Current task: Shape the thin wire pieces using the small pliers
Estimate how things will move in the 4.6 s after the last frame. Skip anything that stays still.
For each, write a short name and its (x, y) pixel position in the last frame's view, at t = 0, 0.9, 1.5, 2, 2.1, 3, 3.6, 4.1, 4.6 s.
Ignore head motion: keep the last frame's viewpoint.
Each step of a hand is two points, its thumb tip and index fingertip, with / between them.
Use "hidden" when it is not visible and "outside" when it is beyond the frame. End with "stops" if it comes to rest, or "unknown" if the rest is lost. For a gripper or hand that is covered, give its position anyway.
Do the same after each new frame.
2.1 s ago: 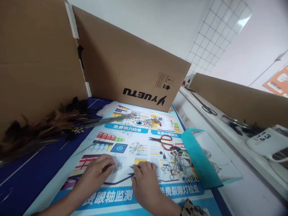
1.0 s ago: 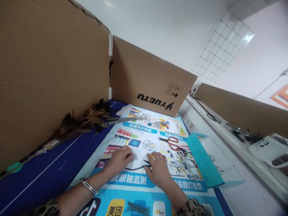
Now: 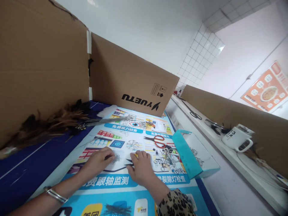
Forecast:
small pliers with yellow-black handles: (133, 163) (136, 163) (137, 161) (138, 158) (139, 157) (139, 156) (138, 156) (139, 156) (138, 160)
right hand: (129, 166)/(132, 154) (139, 171)/(139, 159) (140, 167)/(139, 161) (141, 164)/(139, 158) (141, 163)/(139, 157) (141, 162)/(140, 155) (140, 161)/(141, 155) (138, 162)/(140, 155) (139, 162)/(138, 158)

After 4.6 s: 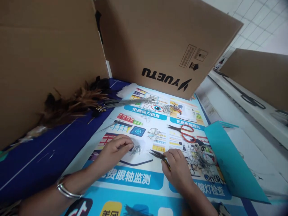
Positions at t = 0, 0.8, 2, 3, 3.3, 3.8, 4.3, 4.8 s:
small pliers with yellow-black handles: (162, 157) (160, 151) (162, 154) (161, 154) (161, 154) (161, 155) (168, 146) (168, 145)
short thin wire piece: hidden (149, 139) (150, 144) (151, 143) (150, 143) (150, 145) (148, 128) hidden
left hand: (132, 144)/(133, 146) (149, 140)/(149, 143) (149, 143)/(149, 146) (150, 144)/(149, 147) (150, 142)/(149, 146) (151, 145)/(149, 149) (147, 128)/(147, 130) (154, 129)/(152, 130)
right hand: (164, 161)/(162, 156) (160, 155)/(160, 153) (163, 157)/(161, 155) (162, 157)/(160, 157) (163, 157)/(161, 158) (162, 159)/(160, 159) (170, 150)/(167, 153) (170, 149)/(168, 154)

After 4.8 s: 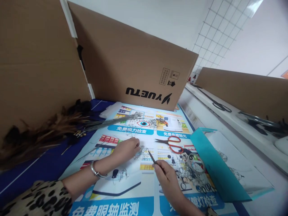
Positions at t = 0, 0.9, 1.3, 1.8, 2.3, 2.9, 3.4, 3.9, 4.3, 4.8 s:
round looped wire frame: (144, 152) (140, 153) (139, 153) stops
left hand: (140, 147)/(138, 148) (139, 150)/(137, 151) (135, 148)/(134, 149) (131, 146)/(133, 146) (131, 145)/(132, 146) (131, 145)/(132, 149) stops

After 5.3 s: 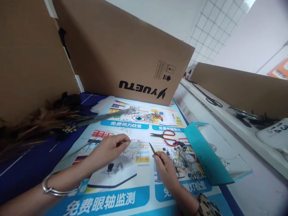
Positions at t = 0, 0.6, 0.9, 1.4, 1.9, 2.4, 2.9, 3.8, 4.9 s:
round looped wire frame: (134, 149) (133, 148) (134, 150) (136, 149) (137, 150) (135, 153) (131, 162) (132, 165) (128, 163)
left hand: (129, 143)/(128, 146) (129, 145)/(129, 148) (128, 147)/(128, 149) (133, 147)/(139, 139) (142, 142)/(142, 144) (138, 145)/(138, 148) (139, 148)/(137, 152) (137, 150)/(136, 155) (138, 149)/(135, 153)

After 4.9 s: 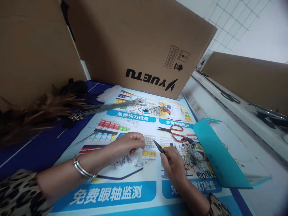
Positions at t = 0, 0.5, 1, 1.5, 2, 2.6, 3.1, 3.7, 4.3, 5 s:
round looped wire frame: (136, 158) (138, 158) (139, 158) (140, 160) (140, 158) (140, 158) (140, 157) (140, 155) (138, 153) (141, 154)
left hand: (146, 144)/(143, 148) (147, 144)/(146, 148) (146, 146)/(146, 150) (147, 148)/(146, 152) (148, 149)/(147, 153) (148, 146)/(146, 150) (145, 148)/(145, 153) (146, 144)/(143, 150) (143, 142)/(144, 146) (142, 143)/(145, 147)

